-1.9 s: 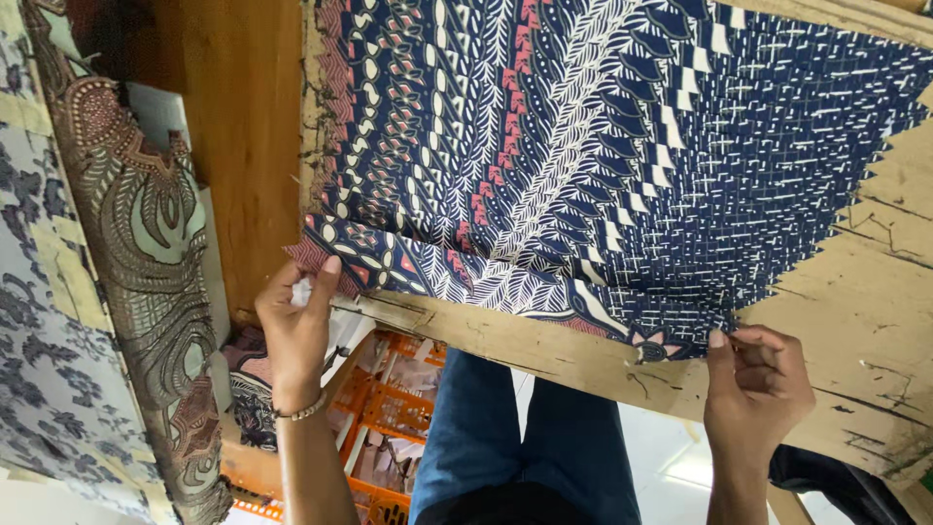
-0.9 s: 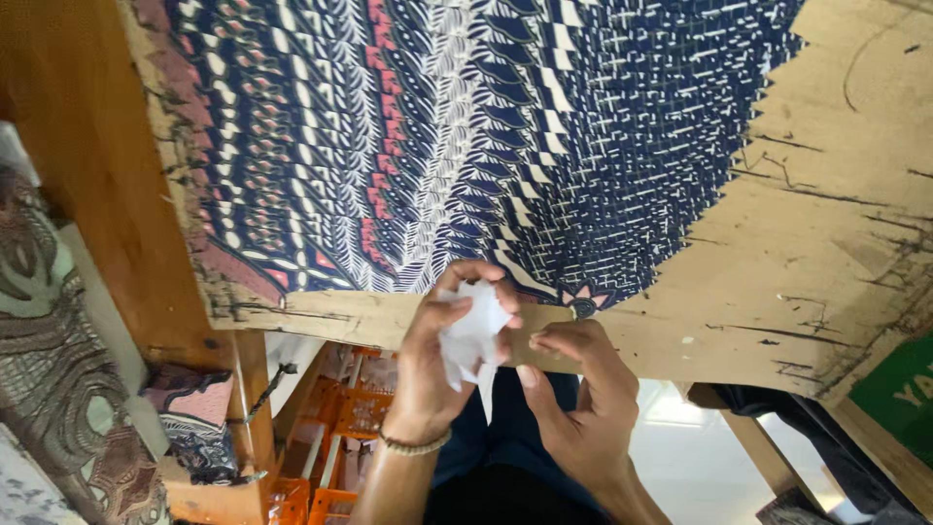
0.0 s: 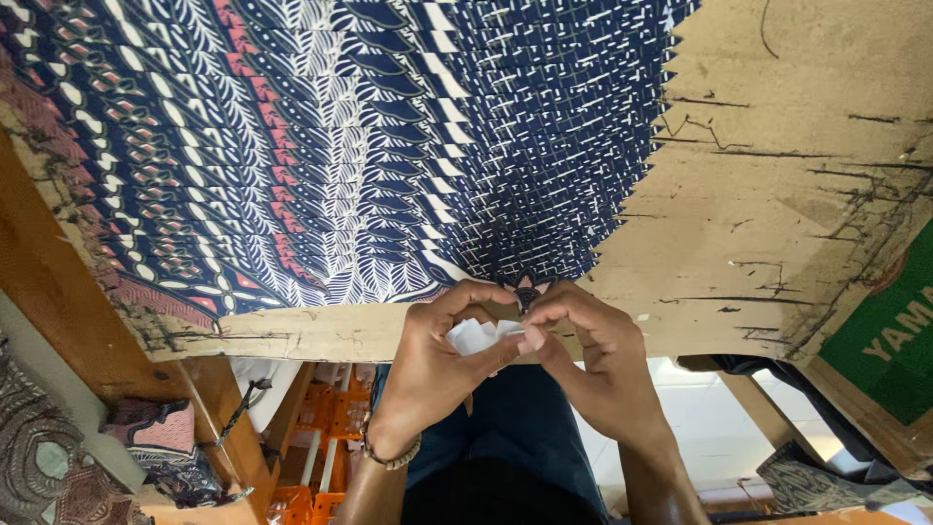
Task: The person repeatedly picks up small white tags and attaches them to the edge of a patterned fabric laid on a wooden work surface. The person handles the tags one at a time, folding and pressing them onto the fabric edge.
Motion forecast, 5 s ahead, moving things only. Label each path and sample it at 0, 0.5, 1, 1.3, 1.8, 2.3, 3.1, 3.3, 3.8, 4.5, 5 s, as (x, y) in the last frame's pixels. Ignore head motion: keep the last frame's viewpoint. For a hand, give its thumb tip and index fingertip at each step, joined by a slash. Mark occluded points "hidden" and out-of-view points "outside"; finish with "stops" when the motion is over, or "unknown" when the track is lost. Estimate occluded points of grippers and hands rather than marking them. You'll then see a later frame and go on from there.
bunch of white tags: (475, 337) (480, 338) (499, 329) (497, 325) (491, 337) (513, 356) (528, 311) (531, 309) (530, 306) (379, 357) (306, 376)
small white tag: (510, 331) (552, 324) (542, 313) (552, 302) (529, 327) (549, 345) (557, 284) (559, 282) (567, 278) (538, 277) (538, 277)
left hand: (519, 338)/(513, 297) (528, 335)/(530, 303) (531, 313)/(525, 313) (532, 305)/(525, 310) (526, 325)/(537, 327) (544, 344)/(544, 345) (544, 289)/(535, 292) (545, 288)/(534, 294) (547, 284)/(531, 287) (343, 306)/(399, 296) (313, 352)/(338, 318)
right hand: (528, 337)/(525, 326) (572, 317)/(569, 305) (547, 316)/(551, 306) (570, 310)/(583, 290) (552, 352)/(590, 318) (559, 338)/(561, 331) (573, 284)/(580, 274) (575, 282)/(581, 272) (569, 282)/(586, 266) (449, 357)/(456, 320) (311, 380)/(273, 358)

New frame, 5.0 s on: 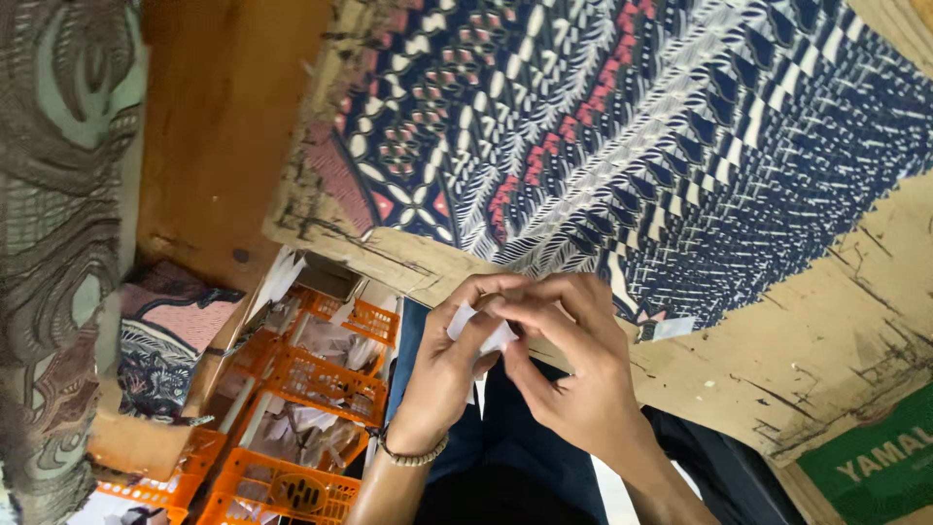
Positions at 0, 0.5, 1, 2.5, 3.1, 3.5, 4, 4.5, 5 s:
bunch of white tags: (466, 327) (405, 312) (398, 302) (298, 235) (307, 227) (252, 284) (417, 280) (594, 116) hidden
small white tag: (497, 337) (507, 295) (453, 278) (334, 187) (344, 182) (370, 219) hidden hidden hidden
left hand: (495, 308)/(521, 285) (437, 287)/(466, 285) (440, 277)/(450, 275) (326, 196)/(320, 198) (337, 196)/(325, 208) (271, 232)/(286, 258) (379, 171)/(386, 251) outside/(676, 18) unknown
right hand: (504, 337)/(500, 302) (519, 300)/(515, 287) (476, 294)/(477, 283) (347, 185)/(347, 135) (354, 184)/(352, 142) outside outside outside outside

